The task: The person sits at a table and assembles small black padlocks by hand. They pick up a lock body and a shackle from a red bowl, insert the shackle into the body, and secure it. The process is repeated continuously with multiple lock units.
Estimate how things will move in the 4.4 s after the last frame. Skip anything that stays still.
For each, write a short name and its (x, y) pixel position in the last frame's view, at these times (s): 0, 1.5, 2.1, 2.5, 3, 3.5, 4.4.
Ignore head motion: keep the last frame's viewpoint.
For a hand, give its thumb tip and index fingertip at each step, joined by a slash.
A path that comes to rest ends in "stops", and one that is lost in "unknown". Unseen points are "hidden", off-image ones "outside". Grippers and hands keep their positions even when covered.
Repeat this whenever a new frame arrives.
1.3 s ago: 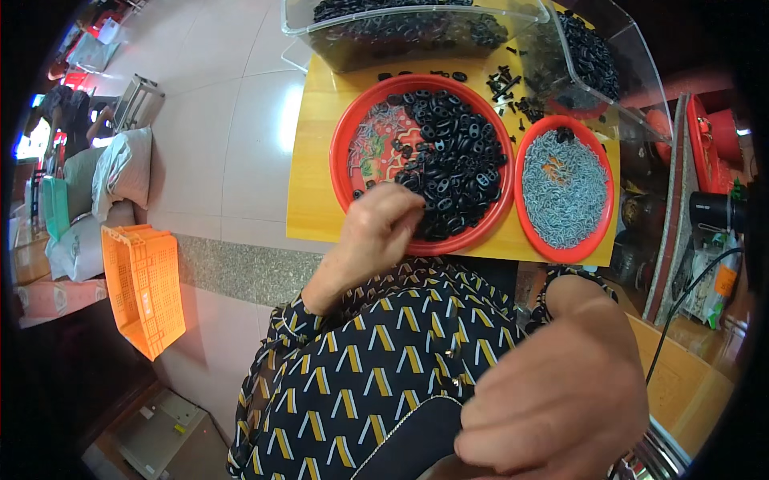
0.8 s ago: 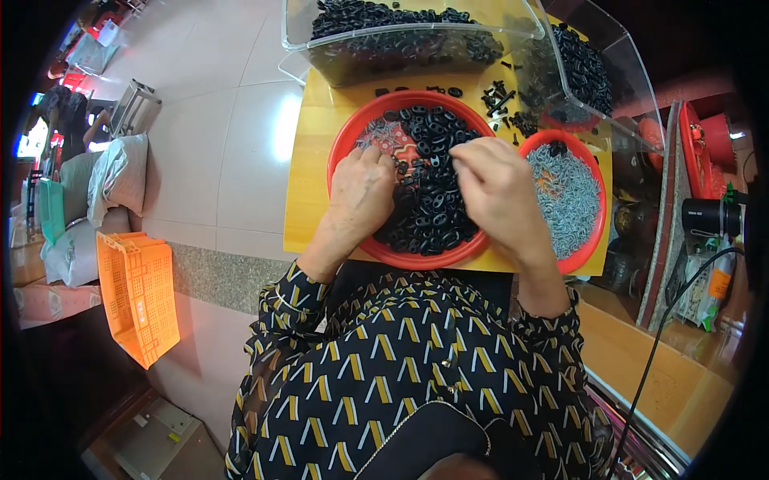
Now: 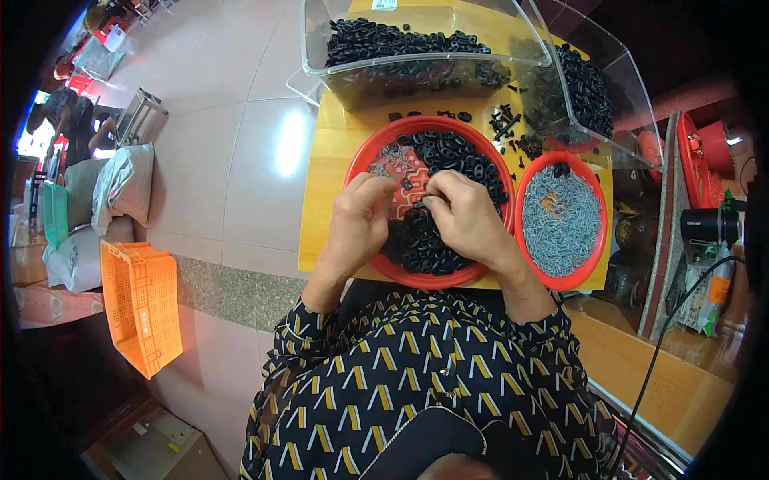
small black lock shackle insert: (425, 197) hidden (445, 227) (441, 230) (435, 232) (437, 232) (451, 228)
left hand: (386, 195)/(391, 188) (375, 206)/(375, 201) (422, 223)/(422, 208) (423, 223)/(420, 205) (423, 225)/(420, 206) (429, 231)/(425, 216) (436, 228)/(441, 214)
right hand: (430, 201)/(431, 196) (404, 194)/(404, 197) (453, 231)/(450, 219) (449, 234)/(446, 227) (441, 236)/(441, 230) (439, 238)/(440, 235) (456, 231)/(454, 229)

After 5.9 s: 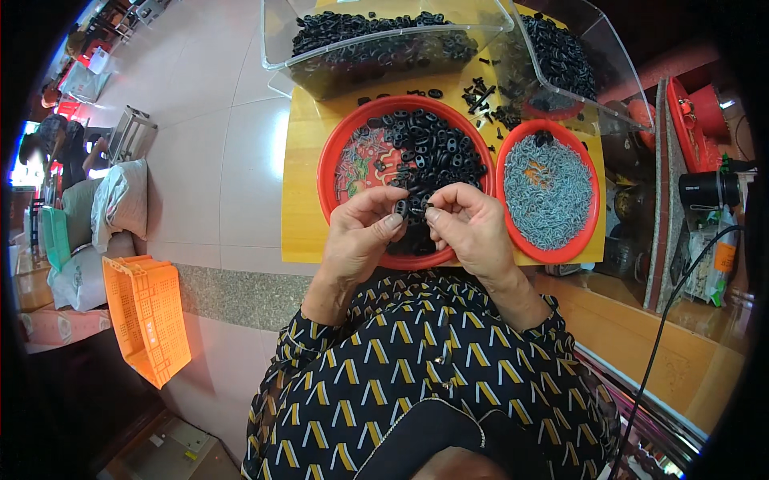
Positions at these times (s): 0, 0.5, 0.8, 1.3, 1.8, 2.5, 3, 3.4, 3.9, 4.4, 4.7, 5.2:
small black lock shackle insert: (425, 208) (424, 213) (423, 214) (421, 219) (420, 222) (417, 207) hidden hidden hidden hidden hidden hidden
black oval lock body: (401, 209) (406, 212) (410, 216) (412, 220) (412, 223) (409, 205) (422, 209) hidden hidden hidden hidden hidden
small black lock shackle insert: hidden hidden hidden hidden hidden hidden hidden hidden hidden hidden (427, 192) (419, 207)
left hand: (399, 220)/(404, 193) (407, 227)/(408, 199) (410, 229)/(411, 204) (411, 231)/(414, 207) (409, 232)/(413, 211) (409, 217)/(409, 188) (398, 244)/(398, 218) (360, 218)/(357, 197) (347, 195)/(351, 184) (364, 198)/(368, 196) (367, 193)/(372, 189) (387, 201)/(385, 200)
right hand: (431, 212)/(429, 208) (428, 219)/(430, 214) (426, 220)/(429, 214) (426, 222)/(422, 214) (423, 223)/(423, 221) (433, 204)/(425, 206) (429, 211)/(435, 221) (422, 163)/(425, 154) (384, 172)/(386, 162) (394, 173)/(399, 164) (430, 193)/(428, 187) (422, 209)/(419, 205)

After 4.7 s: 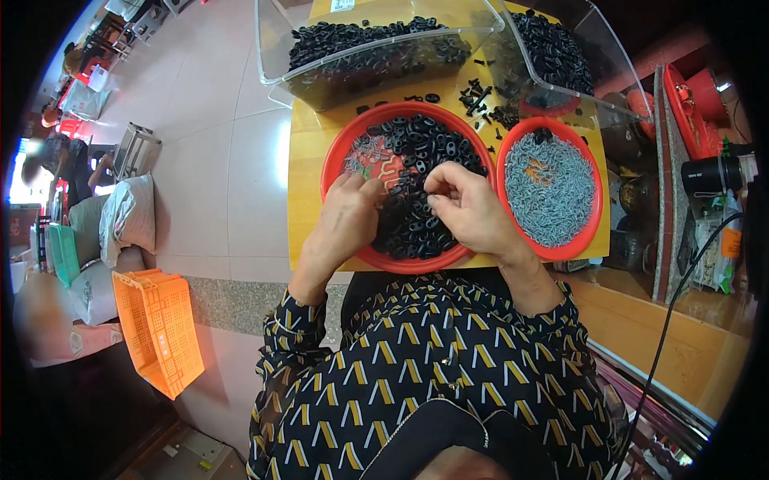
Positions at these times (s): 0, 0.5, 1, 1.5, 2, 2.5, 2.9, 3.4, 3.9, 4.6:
small black lock shackle insert: (429, 196) (421, 211) (420, 217) (418, 220) (421, 216) (455, 202) (462, 210) stops
left hand: (370, 200)/(376, 196) (390, 206)/(388, 206) (405, 212)/(409, 215) (407, 218)/(409, 218) (417, 214)/(419, 216) (374, 216)/(374, 206) (393, 189)/(394, 178) (397, 152)/(400, 140) (401, 157)/(406, 146) (409, 155)/(413, 147)
right hand: (432, 197)/(429, 191) (425, 213)/(421, 209) (427, 222)/(426, 212) (424, 224)/(425, 215) (425, 217)/(426, 211) (457, 207)/(454, 196) (464, 215)/(459, 204) stops

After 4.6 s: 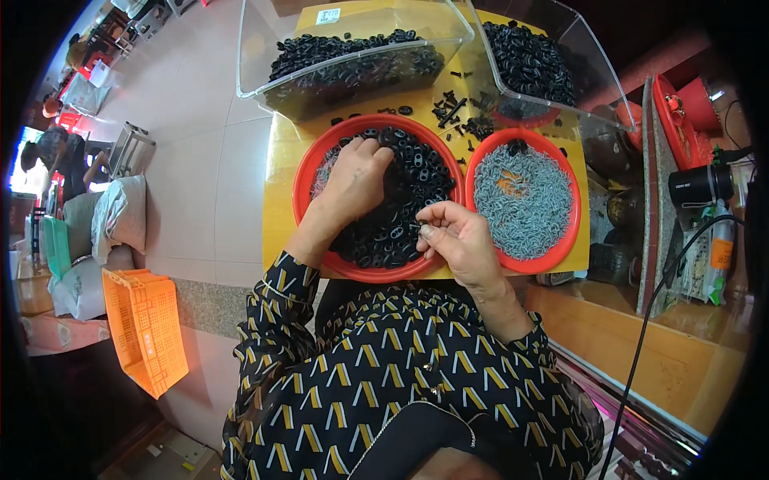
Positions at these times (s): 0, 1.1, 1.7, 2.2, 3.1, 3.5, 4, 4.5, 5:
small black lock shackle insert: (423, 224) (379, 207) (392, 203) (393, 211) (393, 232) (391, 231) stops
black oval lock body: hidden hidden hidden (366, 219) (367, 228) (371, 229) (376, 233) (379, 237) (382, 239)
left hand: (379, 167)/(384, 160) (367, 208)/(370, 203) (350, 207)/(363, 197) (365, 226)/(369, 213) (368, 238)/(367, 216) (371, 240)/(372, 216) (377, 245)/(378, 221) (381, 247)/(383, 225) (383, 247)/(383, 226)
right hand: (425, 229)/(421, 219) (386, 209)/(381, 204) (401, 204)/(396, 198) (400, 213)/(395, 208) (398, 232)/(396, 228) (395, 233)/(393, 227) (396, 236)/(394, 232) stops

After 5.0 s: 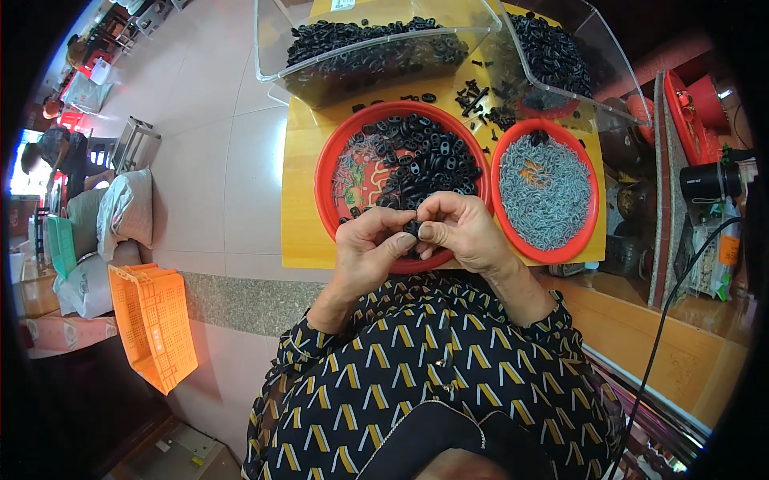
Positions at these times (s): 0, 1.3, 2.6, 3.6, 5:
left hand: (412, 237)/(411, 215) (409, 249)/(404, 217) (374, 244)/(371, 232) (374, 167)/(371, 156) (345, 168)/(344, 163)
right hand: (421, 228)/(419, 222) (448, 195)/(448, 204) (398, 169)/(395, 162) (418, 178)/(422, 171) (399, 187)/(393, 181)

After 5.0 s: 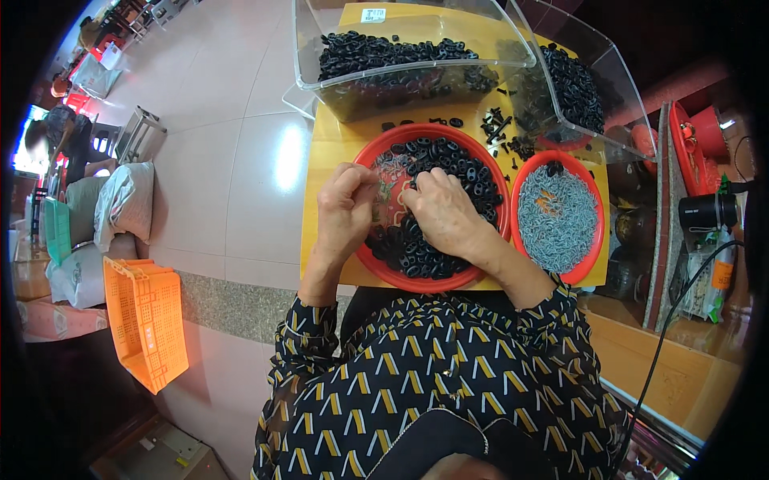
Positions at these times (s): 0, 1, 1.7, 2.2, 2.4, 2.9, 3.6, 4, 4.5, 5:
small black lock shackle insert: hidden hidden hidden hidden hidden (433, 228) (439, 234) stops
left hand: (372, 185)/(373, 180) (398, 213)/(395, 205) (399, 213)/(391, 194) (395, 213)/(388, 196) (386, 212)/(384, 199) (424, 229)/(428, 219) (431, 234)/(433, 219) stops
right hand: (423, 208)/(417, 201) (410, 209)/(408, 221) (414, 212)/(418, 212) (408, 197)/(410, 196) (416, 197)/(412, 192) (440, 229)/(436, 224) (444, 237)/(444, 233) (452, 239)/(452, 235) stops

